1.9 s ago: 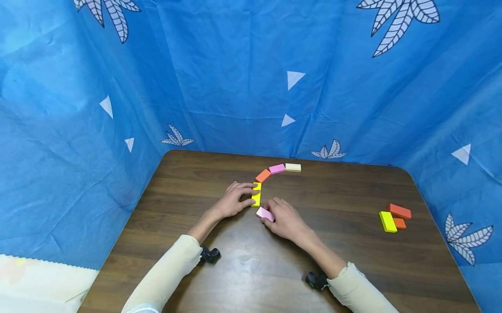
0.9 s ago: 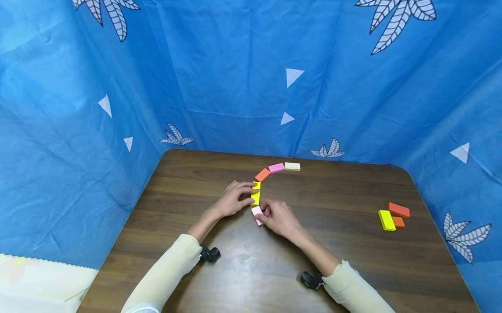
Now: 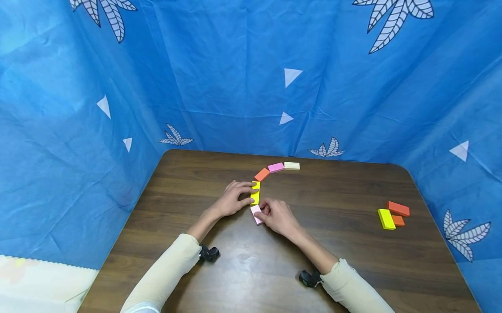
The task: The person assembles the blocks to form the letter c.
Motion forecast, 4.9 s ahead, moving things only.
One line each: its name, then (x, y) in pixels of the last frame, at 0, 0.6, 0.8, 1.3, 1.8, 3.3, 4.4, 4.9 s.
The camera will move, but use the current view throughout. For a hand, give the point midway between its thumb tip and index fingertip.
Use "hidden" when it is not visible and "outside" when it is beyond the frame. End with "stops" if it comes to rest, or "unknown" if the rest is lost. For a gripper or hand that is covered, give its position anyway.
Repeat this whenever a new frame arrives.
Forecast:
yellow rectangular block: (387, 219) (387, 219) (387, 219) (387, 219) (387, 216) (378, 219) (346, 219) (330, 219)
right hand: (257, 215) (261, 213) (284, 210) (350, 210) (387, 216) (383, 222) (347, 222) (331, 221)

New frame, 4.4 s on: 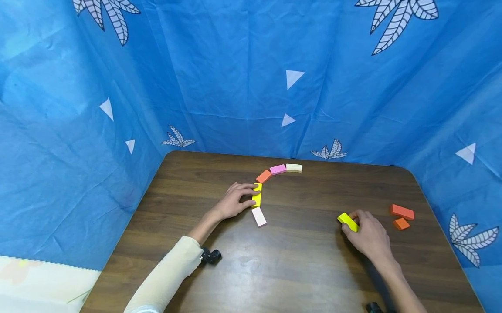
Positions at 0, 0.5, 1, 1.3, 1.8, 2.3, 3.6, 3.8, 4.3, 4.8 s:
yellow rectangular block: (349, 223) (332, 222) (317, 222) (306, 225) (289, 227) (277, 232) (272, 232) stops
right hand: (350, 225) (334, 224) (318, 224) (307, 227) (287, 232) (275, 235) (270, 236) (281, 229) (337, 213) (390, 206)

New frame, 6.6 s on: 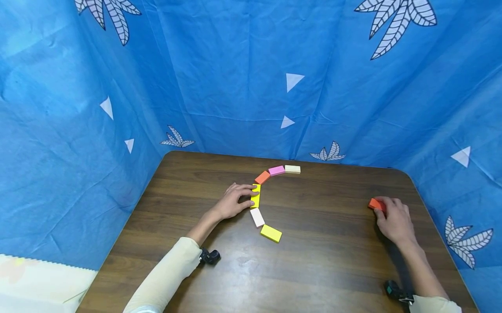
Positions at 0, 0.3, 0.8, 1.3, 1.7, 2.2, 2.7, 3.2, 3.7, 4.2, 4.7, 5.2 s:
red-orange rectangular block: (379, 206) (372, 207) (362, 209) (349, 215) (336, 222) (324, 227) (312, 232) (302, 236) (294, 239) stops
right hand: (380, 206) (372, 206) (361, 210) (347, 215) (333, 223) (320, 229) (307, 234) (297, 240) (288, 243) (287, 241) (292, 241) (340, 230)

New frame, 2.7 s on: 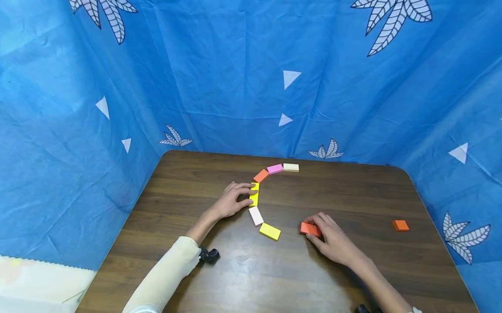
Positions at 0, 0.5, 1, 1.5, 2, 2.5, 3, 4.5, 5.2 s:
red-orange rectangular block: (311, 230) (301, 234) (292, 237) stops
small orange block: (401, 225) (401, 225) (401, 225) (401, 225) (401, 225) (401, 225) (401, 225) (384, 221) (366, 224)
right hand: (306, 232) (295, 238) (286, 241) (285, 239) (290, 239) (338, 228) (394, 222) (385, 223) (365, 225)

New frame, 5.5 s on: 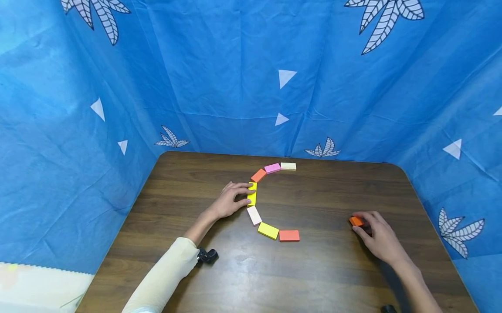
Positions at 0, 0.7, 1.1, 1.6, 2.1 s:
small orange block: (356, 222) (336, 222) (325, 224) (313, 228) (307, 230)
right hand: (356, 223) (335, 225) (322, 228) (310, 233) (304, 234)

